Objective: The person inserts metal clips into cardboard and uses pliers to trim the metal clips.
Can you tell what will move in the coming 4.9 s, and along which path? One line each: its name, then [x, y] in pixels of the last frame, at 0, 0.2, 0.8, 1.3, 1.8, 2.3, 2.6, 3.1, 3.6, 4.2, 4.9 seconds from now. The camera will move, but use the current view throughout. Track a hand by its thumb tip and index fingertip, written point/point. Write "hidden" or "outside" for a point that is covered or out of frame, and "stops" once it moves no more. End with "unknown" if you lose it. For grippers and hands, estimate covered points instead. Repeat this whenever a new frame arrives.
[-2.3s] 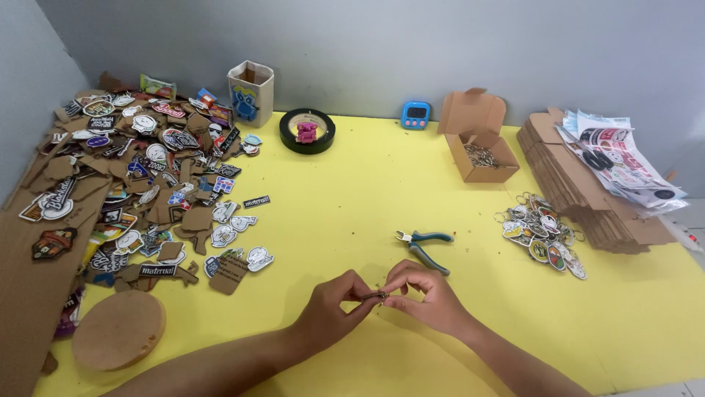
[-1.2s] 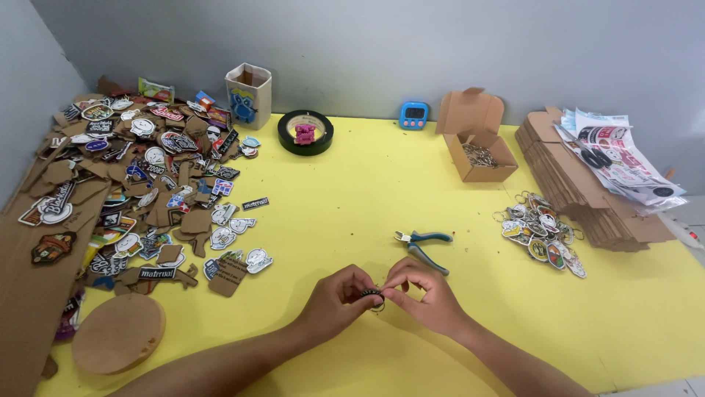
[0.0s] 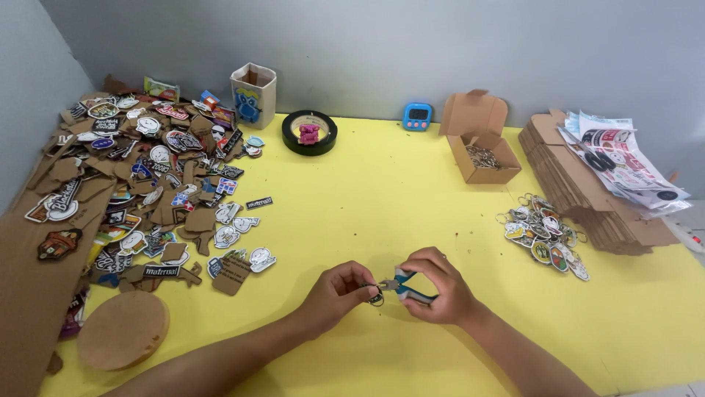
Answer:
small black printed cardboard tag: [369, 288] [370, 289] [372, 299] [374, 305] [375, 309] [372, 305] [371, 302] [373, 306] [374, 309] [372, 309] [369, 298]
metal key ring with chain clip: [377, 299] [376, 300] [377, 305] [379, 312] [379, 317] [377, 314] [376, 311] [378, 314] [379, 317] [378, 319] [375, 309]
left hand: [377, 289]/[371, 287] [377, 290]/[373, 288] [377, 295]/[374, 292] [380, 300]/[378, 296] [381, 306]/[378, 303] [380, 306]/[378, 303] [379, 303]/[376, 300] [380, 303]/[377, 300] [381, 307]/[379, 304] [380, 309]/[378, 308] [378, 301]/[377, 299]
right hand: [401, 294]/[401, 269] [397, 306]/[400, 268] [393, 301]/[399, 269] [395, 302]/[402, 276] [395, 309]/[399, 279] [396, 312]/[397, 281] [398, 310]/[398, 278] [397, 309]/[399, 278] [397, 312]/[399, 280] [396, 314]/[399, 282] [395, 307]/[403, 278]

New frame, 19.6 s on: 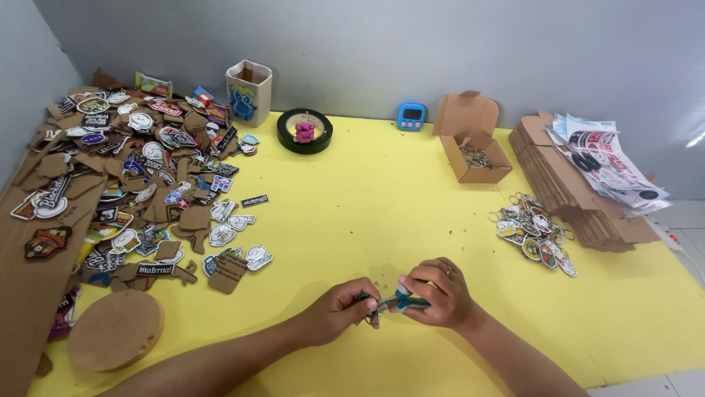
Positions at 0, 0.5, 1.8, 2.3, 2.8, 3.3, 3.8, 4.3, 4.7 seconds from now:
teal-handled pliers: [401, 300] [400, 299] [409, 251] stops
small black printed cardboard tag: [367, 303] [367, 304] [358, 280] [359, 282] [370, 286] [370, 289] [369, 294] stops
metal key ring with chain clip: [372, 315] [371, 316] [366, 292] [373, 293] [386, 275] [389, 272] [390, 278] [396, 270] [406, 272]
left hand: [375, 302]/[375, 311] [374, 302]/[375, 311] [362, 278]/[368, 282] [365, 281]/[373, 286] [366, 283]/[379, 287] [369, 285]/[379, 288] [371, 287]/[376, 292] [375, 292]/[378, 298] [375, 291]/[379, 298]
right hand: [392, 306]/[403, 279] [389, 307]/[400, 279] [406, 268]/[404, 236] [380, 290]/[374, 297] [398, 269]/[397, 271] [397, 268]/[398, 268] [393, 276]/[393, 275] [399, 272]/[385, 261] [402, 275]/[393, 267]

